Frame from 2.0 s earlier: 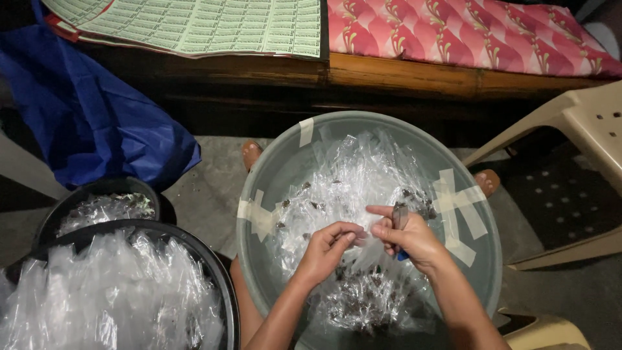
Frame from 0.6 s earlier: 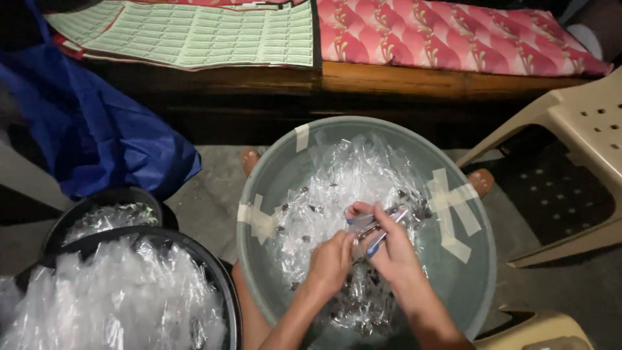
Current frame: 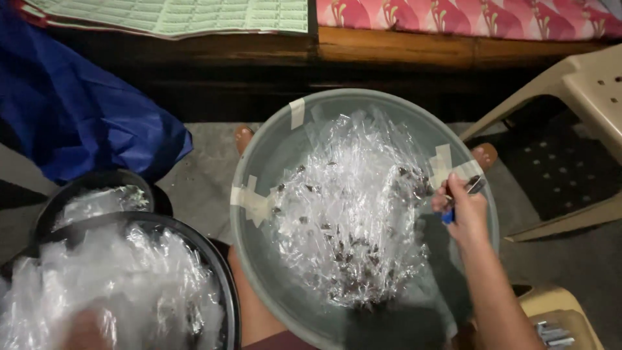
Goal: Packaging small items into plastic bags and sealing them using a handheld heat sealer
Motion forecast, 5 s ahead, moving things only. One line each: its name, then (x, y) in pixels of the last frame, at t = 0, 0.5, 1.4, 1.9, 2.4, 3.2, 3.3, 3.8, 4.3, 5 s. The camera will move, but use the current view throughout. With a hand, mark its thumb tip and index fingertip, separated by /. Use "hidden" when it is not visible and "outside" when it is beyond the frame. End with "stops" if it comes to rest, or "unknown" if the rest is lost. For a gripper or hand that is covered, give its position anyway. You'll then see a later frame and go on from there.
small metal stapler with blue end: (463, 197) (402, 183) (425, 186) (420, 196) (430, 199) (481, 195) (465, 196) (444, 194) (423, 195) (441, 191)
bunch of clear plastic sachets: hidden hidden (392, 187) (380, 216) (378, 209) (418, 205) (409, 195) (401, 210) (387, 222) (393, 203)
right hand: (452, 174)/(445, 186) (386, 182)/(394, 190) (402, 179)/(402, 175) (393, 185)/(390, 172) (394, 196)/(395, 184) (447, 194)/(450, 193) (434, 196)/(436, 193) (417, 198)/(417, 192) (398, 196)/(397, 191) (413, 198)/(413, 193)

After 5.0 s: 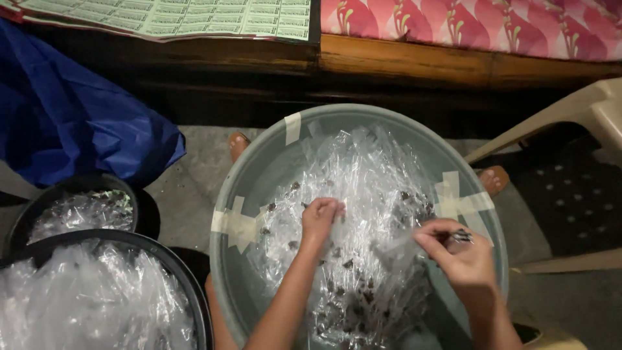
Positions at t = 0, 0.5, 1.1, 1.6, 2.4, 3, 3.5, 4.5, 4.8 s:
small metal stapler with blue end: (455, 239) (441, 241) (440, 250) (419, 237) (406, 235) (429, 264) (444, 241) (458, 211) (492, 215)
bunch of clear plastic sachets: (397, 247) (384, 259) (374, 270) (374, 259) (205, 275) (8, 327) hidden hidden hidden
bunch of clear plastic sachets: hidden hidden hidden hidden hidden hidden hidden (338, 184) (349, 178)
left hand: (334, 207)/(335, 203) (363, 245)/(368, 237) (350, 271)/(361, 262) (365, 263)/(370, 283) outside/(177, 344) outside/(31, 348) (102, 286)/(72, 237) (365, 196)/(365, 194) (370, 197)/(379, 199)
right hand: (420, 243)/(421, 237) (400, 246)/(400, 212) (395, 255)/(397, 247) (393, 223)/(397, 203) (413, 199)/(405, 216) (425, 233)/(422, 249) (422, 238)/(433, 241) (427, 207)/(431, 203) (451, 212)/(453, 204)

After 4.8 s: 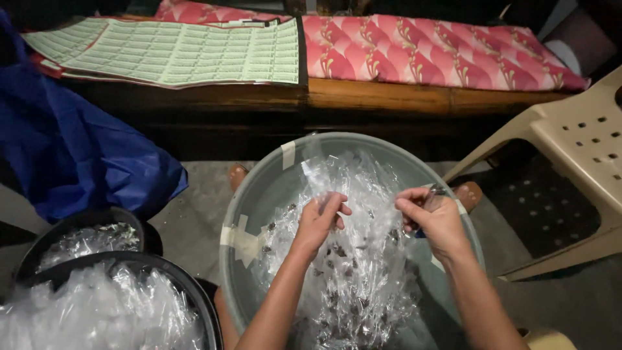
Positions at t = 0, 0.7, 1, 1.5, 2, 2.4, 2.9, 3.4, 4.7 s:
small metal stapler with blue end: (429, 202) (441, 191) (414, 210) (388, 207) (366, 236) (362, 221) (432, 228) (400, 218) (433, 223)
bunch of clear plastic sachets: (319, 183) (382, 209) (370, 230) (350, 236) (335, 230) (333, 268) hidden hidden hidden
left hand: (336, 196)/(345, 199) (342, 226)/(357, 220) (344, 232)/(361, 224) (359, 248)/(359, 227) (332, 239)/(335, 256) (322, 302)/(327, 308) unknown
right hand: (398, 202)/(401, 197) (406, 177)/(406, 170) (382, 213)/(370, 185) (351, 224)/(358, 216) (350, 219)/(338, 206) (357, 192)/(355, 214) (415, 217)/(417, 223) (391, 219)/(395, 221) (401, 226)/(401, 219)

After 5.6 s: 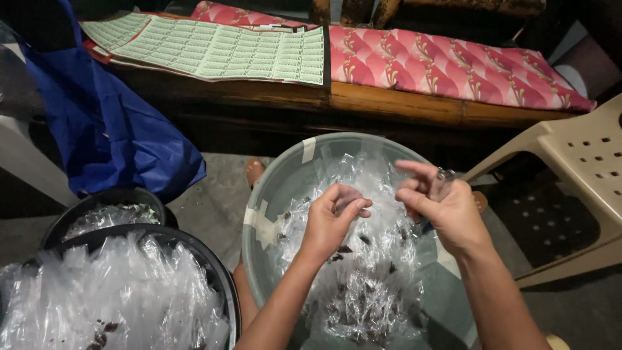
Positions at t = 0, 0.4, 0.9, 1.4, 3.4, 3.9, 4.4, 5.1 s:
small metal stapler with blue end: (438, 190) (437, 188) (460, 194) (402, 208) (404, 216) (354, 237) (380, 237) (399, 206)
bunch of clear plastic sachets: (381, 199) (389, 206) (393, 205) (357, 225) hidden hidden hidden hidden
left hand: (364, 202)/(360, 196) (368, 221)/(365, 211) (330, 208)/(332, 199) (352, 223)/(346, 209) unknown
right hand: (397, 193)/(400, 172) (401, 182)/(407, 168) (422, 190)/(426, 183) (372, 211)/(375, 205) (392, 195)/(392, 209) (342, 240)/(349, 244) (364, 233)/(367, 233) (371, 212)/(374, 205)

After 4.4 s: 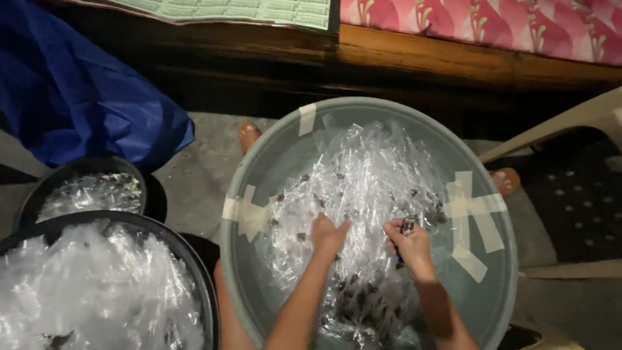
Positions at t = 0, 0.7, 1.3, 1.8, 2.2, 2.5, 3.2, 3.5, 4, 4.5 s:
small metal stapler with blue end: (404, 234) (443, 223) (441, 223) (471, 223) (459, 232) (462, 222) (412, 237) (425, 225) (497, 235) (487, 221)
bunch of clear plastic sachets: hidden (384, 229) (380, 254) (384, 244) (395, 258) (397, 247) (362, 248) (376, 254) (420, 256) (411, 232)
left hand: (349, 224)/(323, 220) (360, 214)/(363, 196) (373, 264)/(382, 241) (362, 239)/(362, 225) (365, 260)/(378, 232) (359, 265)/(374, 243) (347, 220)/(365, 190) (388, 281)/(381, 289) (336, 256)/(317, 235) (329, 211)/(335, 209)
right hand: (386, 228)/(389, 228) (403, 227)/(408, 216) (398, 230)/(396, 205) (416, 217)/(419, 198) (418, 227)/(408, 196) (420, 217)/(423, 206) (371, 259)/(366, 220) (376, 235)/(381, 225) (448, 232)/(449, 225) (435, 219)/(441, 212)

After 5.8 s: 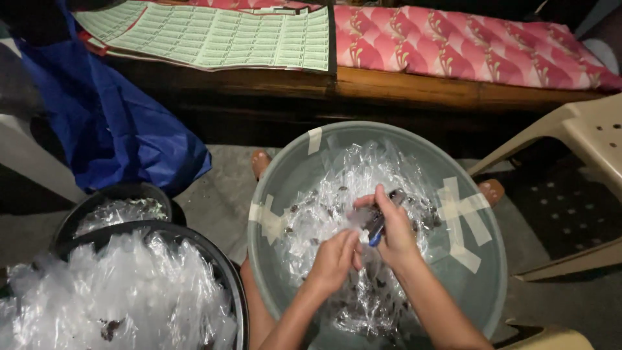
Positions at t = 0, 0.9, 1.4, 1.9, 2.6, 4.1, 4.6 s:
small metal stapler with blue end: (385, 217) (388, 232) hidden hidden (417, 252) (443, 204) (415, 227)
bunch of clear plastic sachets: (358, 226) (355, 261) (0, 316) (29, 348) hidden hidden hidden
bunch of clear plastic sachets: hidden hidden hidden hidden hidden (394, 215) (373, 240)
left hand: (356, 234)/(361, 249) (348, 284)/(354, 295) outside (62, 342)/outside (310, 221)/(302, 204) (375, 234)/(380, 209) (356, 229)/(366, 215)
right hand: (380, 188)/(361, 202) (365, 234)/(368, 233) unknown

